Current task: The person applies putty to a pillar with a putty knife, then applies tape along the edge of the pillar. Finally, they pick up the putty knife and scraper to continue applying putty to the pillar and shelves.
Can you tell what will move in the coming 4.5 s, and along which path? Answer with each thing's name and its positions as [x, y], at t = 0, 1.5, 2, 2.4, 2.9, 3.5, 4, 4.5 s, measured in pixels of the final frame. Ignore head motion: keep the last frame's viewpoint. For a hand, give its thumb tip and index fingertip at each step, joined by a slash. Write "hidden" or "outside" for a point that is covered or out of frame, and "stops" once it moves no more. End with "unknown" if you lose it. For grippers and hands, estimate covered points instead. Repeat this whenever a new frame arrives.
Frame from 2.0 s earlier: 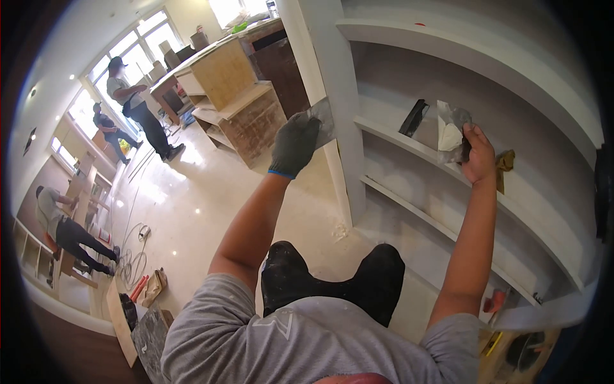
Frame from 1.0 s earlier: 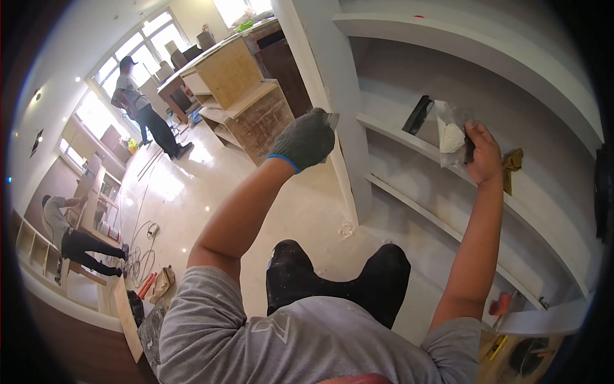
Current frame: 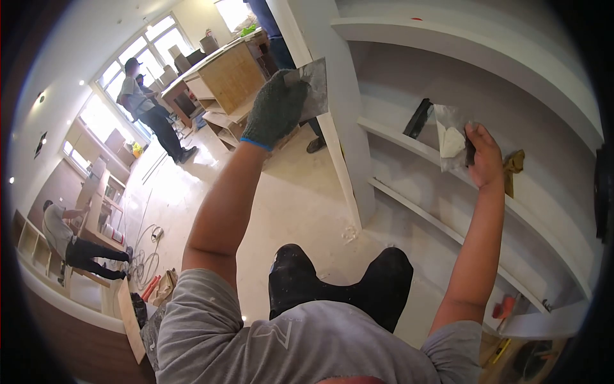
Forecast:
metal putty knife: [311, 88] [293, 94] [310, 75] [297, 57] [288, 64] [304, 53] [275, 15] [280, 56]
left hand: [302, 85]/[294, 81] [289, 88]/[283, 81] [303, 76]/[301, 70] [287, 59]/[285, 52] [282, 58]/[274, 54] [295, 52]/[289, 50] [265, 6]/[257, 4] [273, 48]/[262, 42]

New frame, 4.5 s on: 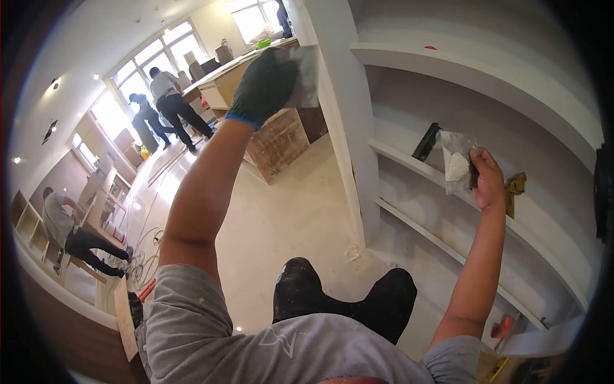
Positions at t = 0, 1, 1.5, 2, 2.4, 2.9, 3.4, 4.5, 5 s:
metal putty knife: [302, 76] [323, 83] [316, 64] [306, 70] [324, 139] [332, 162] [345, 151] [343, 166] [349, 151]
left hand: [297, 68]/[286, 60] [312, 80]/[309, 76] [309, 63]/[306, 57] [295, 69]/[292, 61] [316, 139]/[307, 131] [327, 159]/[320, 153] [343, 161]/[344, 152] [336, 176]/[337, 166] [343, 160]/[343, 149]

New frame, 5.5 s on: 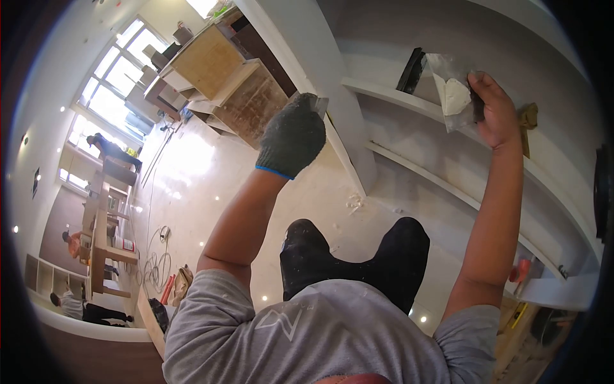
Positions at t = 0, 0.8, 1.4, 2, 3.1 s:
metal putty knife: [320, 107] [312, 87] [291, 67] [295, 91] [315, 180]
wide scraper loaded with putty: [458, 93] [458, 93] [458, 93] [462, 91] [337, 161]
left hand: [315, 117]/[312, 108] [308, 97]/[305, 83] [285, 84]/[287, 74] [284, 99]/[284, 94] [309, 147]/[312, 138]
right hand: [473, 76]/[466, 76] [473, 74]/[467, 76] [473, 75]/[466, 75] [475, 76]/[468, 76] [361, 143]/[355, 146]

